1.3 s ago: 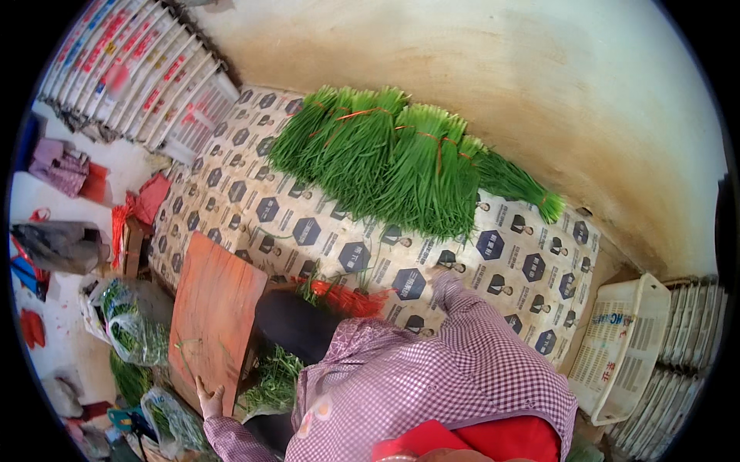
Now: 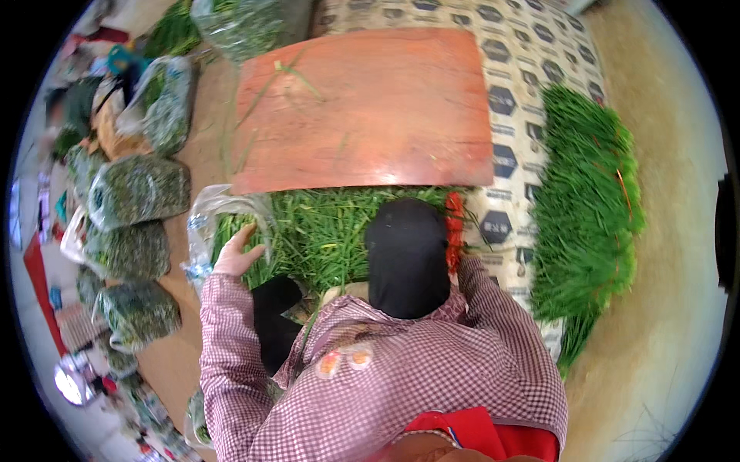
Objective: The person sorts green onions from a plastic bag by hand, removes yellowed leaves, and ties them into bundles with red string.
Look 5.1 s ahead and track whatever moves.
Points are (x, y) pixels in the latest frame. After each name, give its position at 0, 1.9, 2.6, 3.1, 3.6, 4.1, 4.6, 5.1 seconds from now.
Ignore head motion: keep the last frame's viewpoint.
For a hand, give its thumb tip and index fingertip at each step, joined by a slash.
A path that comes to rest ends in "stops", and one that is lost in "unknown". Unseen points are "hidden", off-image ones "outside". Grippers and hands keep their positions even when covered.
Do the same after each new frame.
red string: hidden (495, 209) (412, 96) (384, 119) (344, 149) stops
clear plastic bag with blue print holding green onions: (225, 231) (225, 231) (225, 231) (225, 255) (235, 256) (243, 263) (225, 256) (239, 256)
left hand: (262, 249)/(253, 224) (262, 259)/(254, 237) (242, 280)/(231, 261) (213, 301)/(202, 287) (235, 269)/(237, 264) (212, 257)/(197, 253) (234, 242)/(220, 231) (246, 246)/(227, 236)
right hand: (458, 248)/(458, 251) (512, 209)/(500, 202) (386, 104)/(382, 106) (289, 183)/(296, 184) (270, 240)/(275, 235) (245, 205)/(242, 201) (220, 195)/(212, 178) (250, 228)/(248, 230)

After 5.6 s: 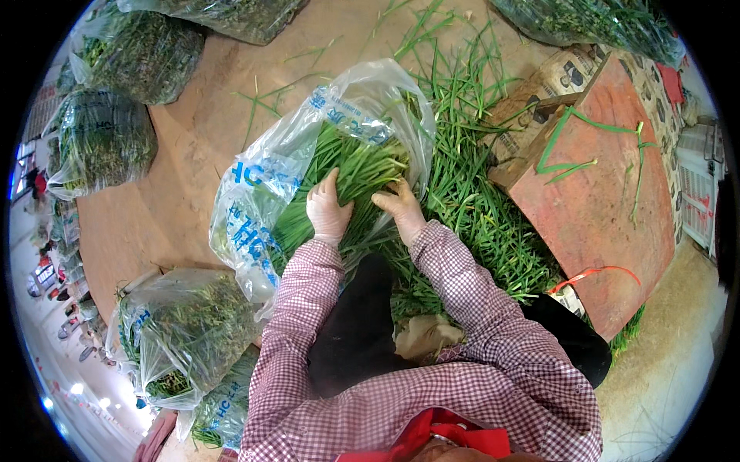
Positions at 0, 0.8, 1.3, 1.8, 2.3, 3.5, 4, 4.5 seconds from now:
clear plastic bag with blue print holding green onions: (320, 179) (320, 179) (320, 179) (320, 179) (320, 179) (320, 179) (320, 199) (313, 371)
bunch of green onions: (356, 185) (360, 194) (373, 204) (381, 217) (381, 226) (409, 253) (500, 308) (478, 349)
left hand: (350, 201)/(336, 168) (355, 153)/(339, 134) (379, 184)/(378, 171) (389, 219)/(386, 198) (378, 200)/(383, 193) (312, 218)/(311, 213) (356, 182)/(343, 185) (488, 374)/(487, 362)
right hand: (375, 192)/(388, 175) (368, 174)/(391, 165) (384, 196)/(392, 186) (396, 198)/(397, 190) (401, 208)/(401, 198) (465, 251)/(456, 218) (547, 288)/(551, 237) (442, 399)/(416, 406)

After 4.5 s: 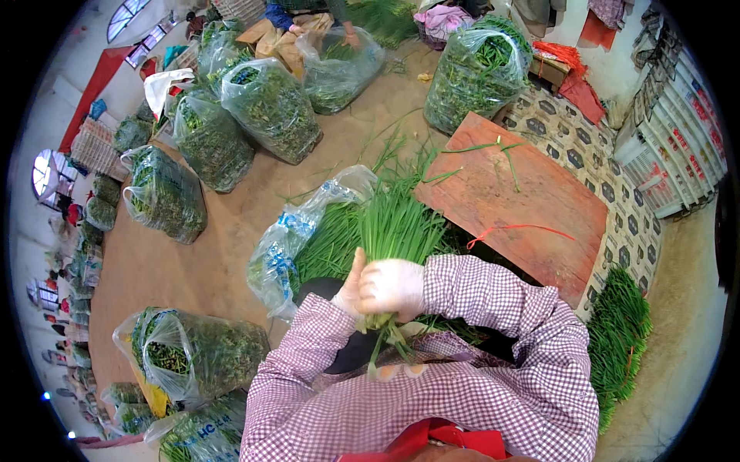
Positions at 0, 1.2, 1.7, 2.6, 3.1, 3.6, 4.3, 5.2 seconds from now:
bunch of green onions: (395, 248) (409, 187) (471, 102) (418, 170) (303, 270) (292, 283) (294, 291) (293, 291)
left hand: (414, 276)/(423, 289) (423, 278)/(423, 244) (490, 161)/(480, 125) (448, 179)/(443, 122) (278, 239)/(275, 225) (255, 263)/(251, 254) (247, 275)/(246, 270) (248, 277)/(248, 273)
right hand: (392, 313)/(368, 303) (411, 249)/(402, 213) (469, 164)/(456, 119) (422, 198)/(387, 159) (407, 302)/(397, 290) (376, 311)/(375, 300) (413, 304)/(409, 289) (375, 318)/(371, 302)

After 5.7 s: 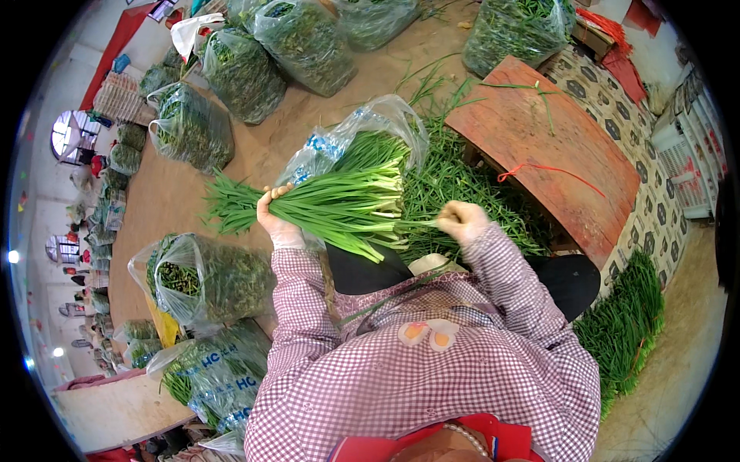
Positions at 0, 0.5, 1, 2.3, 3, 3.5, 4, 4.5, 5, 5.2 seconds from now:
bunch of green onions: (312, 207) (316, 208) (318, 208) (319, 215) (317, 223) (320, 216) (320, 217) (326, 218) (314, 224) (313, 223)
left hand: (268, 193)/(268, 190) (268, 199)/(270, 202) (271, 198)/(274, 200) (269, 200)/(269, 199) (266, 207)/(264, 199) (278, 197)/(275, 188) (274, 199)/(271, 191) (281, 199)/(278, 192) (263, 209)/(262, 201) (263, 209)/(263, 201)
right hand: (439, 227)/(444, 224) (395, 249)/(396, 222) (483, 252)/(485, 239) (408, 235)/(403, 237) (437, 222)/(435, 225) (411, 228)/(422, 227) (411, 251)/(421, 249) (444, 246)/(447, 253) (433, 234)/(432, 224) (401, 231)/(401, 226)

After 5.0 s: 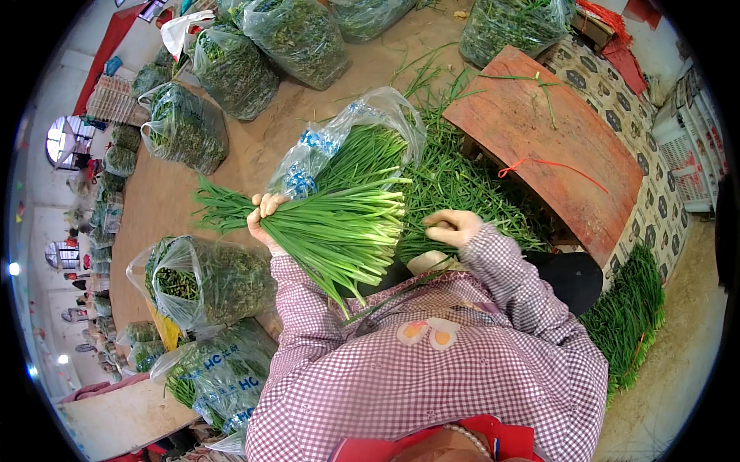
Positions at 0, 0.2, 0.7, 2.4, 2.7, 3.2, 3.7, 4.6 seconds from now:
bunch of green onions: (310, 225) (309, 225) (311, 226) (314, 212) (312, 209) (311, 207) stops
left hand: (257, 212)/(255, 204) (257, 211)/(256, 204) (259, 210)/(258, 202) (268, 193)/(272, 199) (266, 190)/(270, 196) (268, 188)/(270, 188) stops
right hand: (433, 233)/(432, 222) (400, 231)/(400, 225) (400, 236)/(406, 230) (466, 238)/(472, 232) (407, 237)/(397, 220) (391, 236)/(393, 243) (416, 223)/(396, 209) (397, 215)/(390, 197)

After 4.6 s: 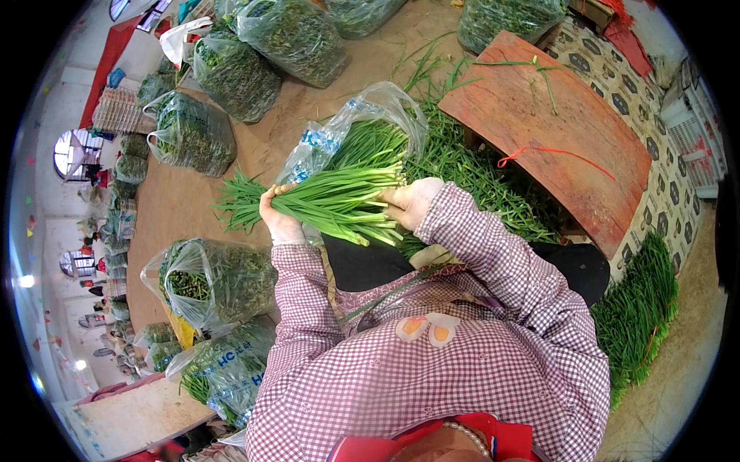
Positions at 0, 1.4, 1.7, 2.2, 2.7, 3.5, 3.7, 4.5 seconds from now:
bunch of green onions: (316, 202) (317, 201) (320, 200) (317, 213) (313, 216) (314, 217) (315, 217) (302, 221)
left hand: (273, 190)/(275, 193) (273, 191)/(275, 194) (276, 193)/(278, 196) (265, 201)/(264, 195) (258, 203)/(257, 194) (259, 207)/(259, 201) (261, 206)/(260, 199) (250, 212)/(249, 207)
right hand: (393, 211)/(386, 192) (435, 256)/(441, 264) (382, 266)/(386, 226) (417, 244)/(416, 249) (413, 247)/(409, 229) (400, 243)/(407, 233) (396, 238)/(401, 228) (483, 229)/(488, 218)

